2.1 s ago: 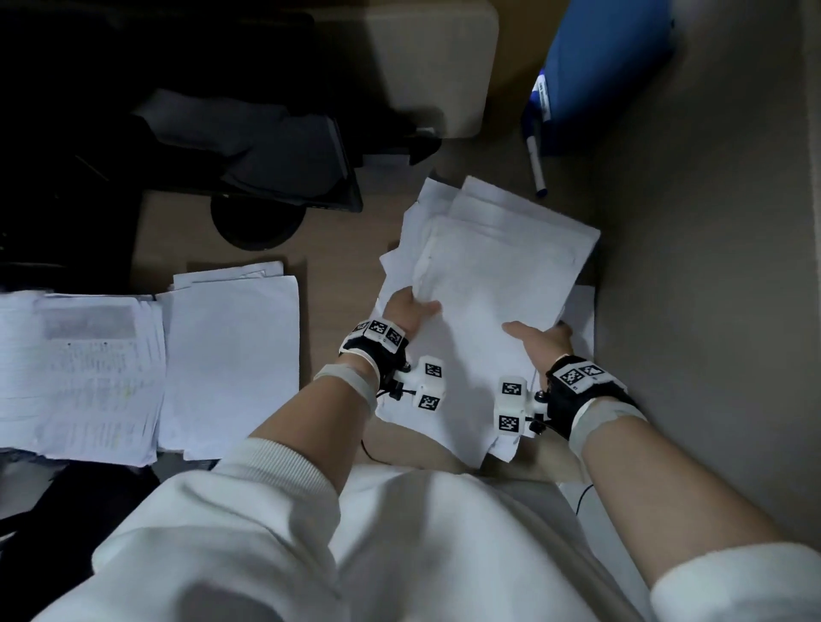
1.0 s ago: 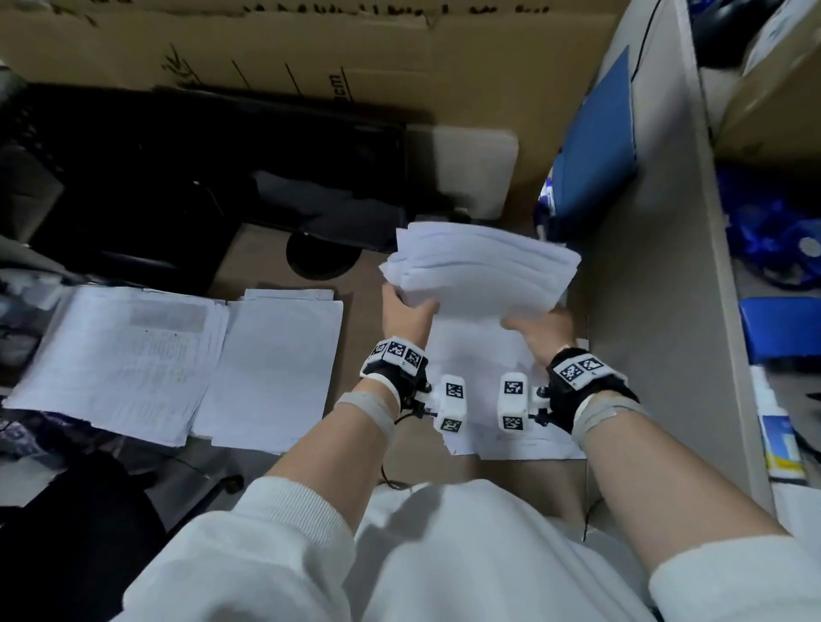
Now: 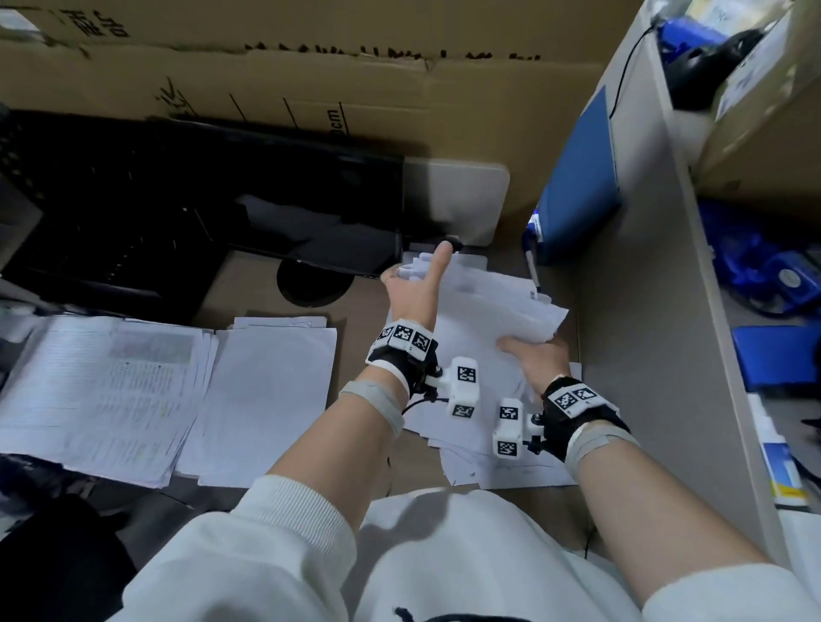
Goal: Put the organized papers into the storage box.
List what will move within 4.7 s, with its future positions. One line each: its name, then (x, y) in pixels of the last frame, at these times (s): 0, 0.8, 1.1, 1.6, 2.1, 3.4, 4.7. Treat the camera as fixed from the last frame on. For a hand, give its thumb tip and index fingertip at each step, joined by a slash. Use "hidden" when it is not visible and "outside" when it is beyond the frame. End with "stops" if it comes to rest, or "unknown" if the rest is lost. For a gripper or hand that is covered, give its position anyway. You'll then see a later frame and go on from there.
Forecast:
stack of white papers: (481, 327) (477, 328) (479, 307) (463, 341) (390, 288) (85, 393) outside
printed text sheet: hidden hidden hidden hidden hidden (110, 362) (59, 383)
left hand: (446, 252)/(407, 270) (435, 256)/(425, 274) (451, 280)/(438, 262) (439, 331)/(420, 320) (351, 320)/(342, 302) (119, 413)/(133, 414) outside/(8, 431)
right hand: (499, 342)/(508, 330) (508, 317)/(515, 322) (504, 286)/(520, 283) (488, 345)/(495, 344) (431, 330)/(432, 334) (153, 420)/(148, 403) (124, 390)/(134, 399)

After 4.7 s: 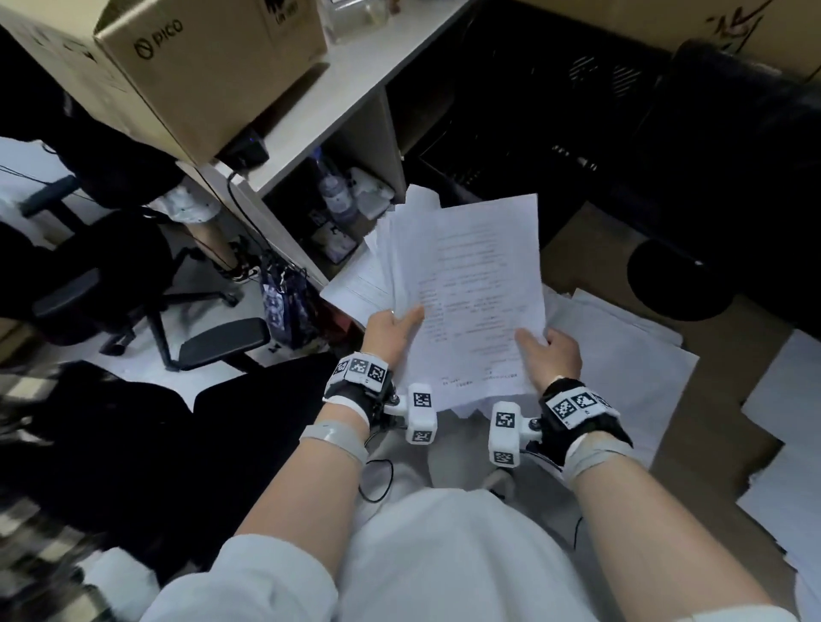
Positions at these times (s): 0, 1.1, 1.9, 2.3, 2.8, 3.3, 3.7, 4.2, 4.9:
stack of white papers: (395, 257) (370, 219) (445, 260) (437, 257) (428, 265) (427, 271) (516, 280) (545, 339) (510, 315)
printed text sheet: (472, 298) (476, 318) (500, 282) stops
blank white sheet: hidden hidden hidden (470, 288) (493, 296) (493, 308) (589, 361) (629, 379) (598, 372)
left hand: (421, 309)/(421, 320) (366, 235)/(356, 261) (451, 267)/(454, 271) (447, 280)/(441, 285) (422, 282)/(421, 284) (419, 287)/(418, 290) (509, 295)/(507, 299) (539, 329)/(542, 350) (522, 321)/(515, 333)
right hand: (524, 333)/(523, 344) (482, 363)/(509, 366) (428, 297)/(472, 261) (466, 285)/(459, 281) (524, 314)/(508, 334) (500, 344)/(496, 360) (614, 415)/(621, 413) (624, 395)/(665, 389) (529, 365)/(537, 324)

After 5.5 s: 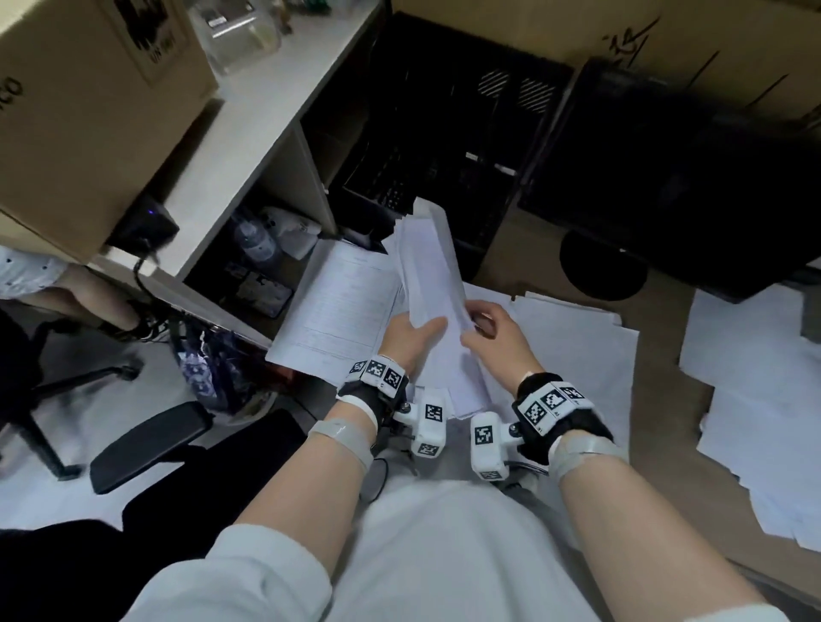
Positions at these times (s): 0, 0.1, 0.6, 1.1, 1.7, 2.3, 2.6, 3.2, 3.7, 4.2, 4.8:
stack of white papers: (436, 301) (428, 295) (375, 285) (336, 293) (402, 288) (369, 285) (366, 289) (391, 295) (430, 296) (448, 311) (427, 331)
printed text sheet: hidden (474, 286) (500, 287) (437, 313) (414, 318) (414, 318) (414, 318) hidden hidden hidden hidden
plain white sheet: hidden hidden hidden hidden (427, 270) (528, 301) (488, 307) (425, 300) stops
printed form sheet: hidden hidden hidden hidden hidden hidden hidden hidden hidden (518, 307) (481, 323)
left hand: (442, 321)/(443, 317) (430, 316)/(434, 318) (378, 305)/(378, 306) (338, 315)/(338, 316) (397, 299)/(396, 320) (376, 311)/(370, 314) (371, 316)/(364, 320) (383, 293)/(389, 323) (430, 281)/(447, 307) (447, 347)/(451, 343) (433, 364)/(433, 363)
right hand: (463, 336)/(465, 308) (481, 326)/(477, 321) (502, 337)/(507, 333) (387, 332)/(408, 333) (410, 331)/(425, 315) (547, 339)/(548, 343) (450, 348)/(460, 345) (396, 338)/(418, 306) (437, 344)/(451, 308) (541, 368)/(538, 364) (524, 373)/(525, 389)

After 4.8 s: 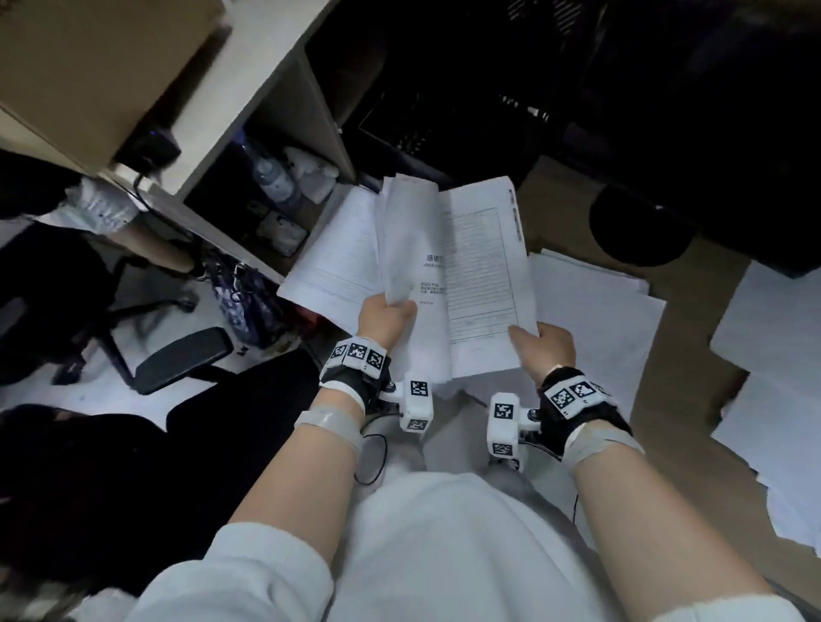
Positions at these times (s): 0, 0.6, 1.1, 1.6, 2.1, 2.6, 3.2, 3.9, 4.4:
stack of white papers: (413, 272) (300, 203) (308, 214) (364, 225) (447, 266) (476, 271) (461, 273) (344, 255) (291, 234)
printed form sheet: (485, 276) (387, 249) (384, 245) (340, 256) (340, 256) (340, 256) (340, 256) (340, 256) hidden
printed form sheet: hidden hidden hidden hidden hidden hidden hidden (465, 277) (389, 264)
left hand: (416, 305)/(416, 304) (302, 237)/(308, 245) (309, 236)/(313, 244) (354, 230)/(380, 258) (448, 277)/(461, 305) (471, 272)/(496, 304) (478, 315)/(478, 309) (346, 283)/(345, 298) (295, 262)/(295, 277)
right hand: (514, 327)/(512, 343) (383, 293)/(380, 299) (354, 285)/(362, 306) (364, 284)/(389, 244) (435, 340)/(456, 289) (464, 363)/(486, 298) (481, 332)/(479, 310) (507, 335)/(508, 357) (396, 287)/(393, 294)

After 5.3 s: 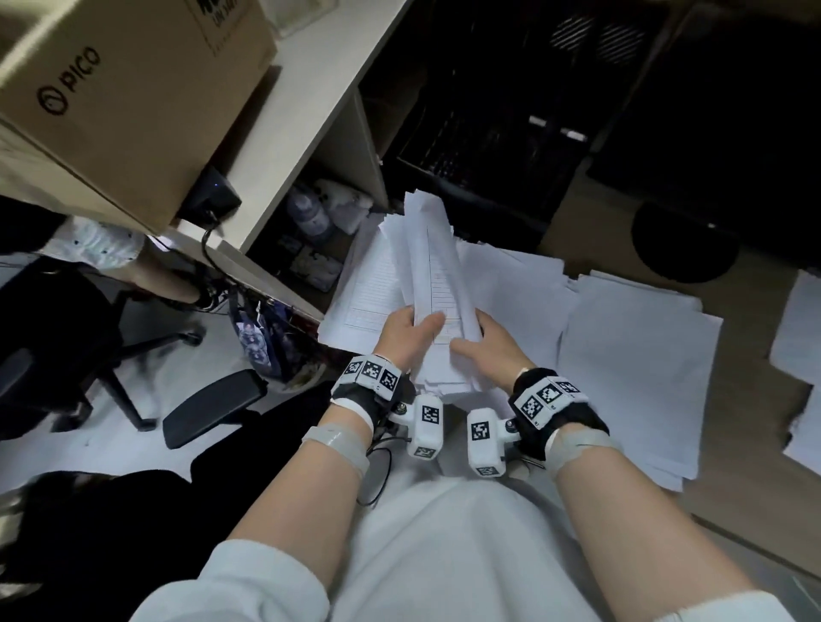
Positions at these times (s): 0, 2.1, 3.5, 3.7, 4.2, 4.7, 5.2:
stack of white papers: (434, 289) (601, 332) (493, 287) (509, 294) (498, 340) (434, 281) (370, 260)
printed list sheet: hidden (722, 360) (532, 289) stops
printed form sheet: hidden hidden hidden hidden (520, 322) (487, 245) (458, 290)
left hand: (440, 316)/(442, 329) (594, 362)/(599, 378) (470, 286)/(494, 305) (484, 294)/(502, 315) (518, 363)/(499, 364) (473, 308)/(477, 325) (390, 329)/(394, 332)
right hand: (451, 340)/(453, 320) (770, 414)/(759, 410) (491, 370)/(521, 293) (501, 377)/(532, 296) (541, 367)/(529, 366) (507, 360)/(480, 316) (490, 320)/(503, 330)

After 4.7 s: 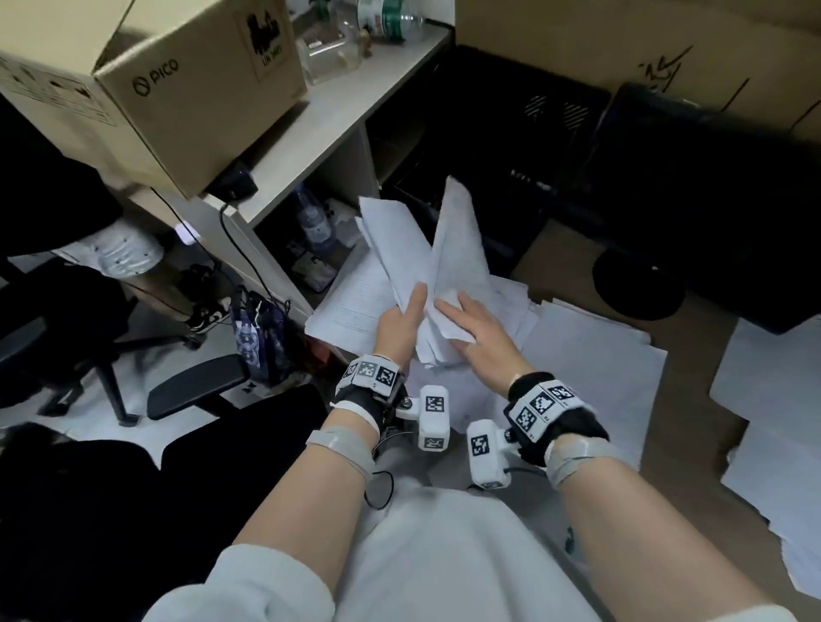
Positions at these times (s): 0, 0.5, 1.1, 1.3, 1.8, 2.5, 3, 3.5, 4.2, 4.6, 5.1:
stack of white papers: (400, 263) (355, 252) (337, 227) (342, 230) (398, 232) (497, 293) (493, 304) (542, 303) (611, 342) (629, 338) (664, 335)
printed form sheet: (458, 257) (434, 300) (410, 298) (406, 286) (367, 295) stops
blank white sheet: hidden hidden hidden hidden hidden (555, 312) (537, 323) (602, 397) (714, 380) stops
left hand: (429, 288)/(433, 308) (364, 311)/(368, 316) (329, 255)/(326, 270) (336, 255)/(331, 271) (399, 250)/(403, 278) (481, 311)/(471, 331) (488, 335)/(474, 338) (534, 336)/(519, 338) (616, 357)/(614, 377) (646, 344)/(624, 359) (661, 345)/(665, 364)
right hand: (456, 341)/(436, 300) (451, 316)/(465, 331) (418, 309)/(415, 315) (392, 293)/(405, 298) (395, 285)/(416, 261) (547, 361)/(550, 365) (532, 348)/(525, 351) (635, 444)/(635, 453) (620, 404)/(623, 354) (641, 406)/(634, 356) (695, 382)/(676, 344)

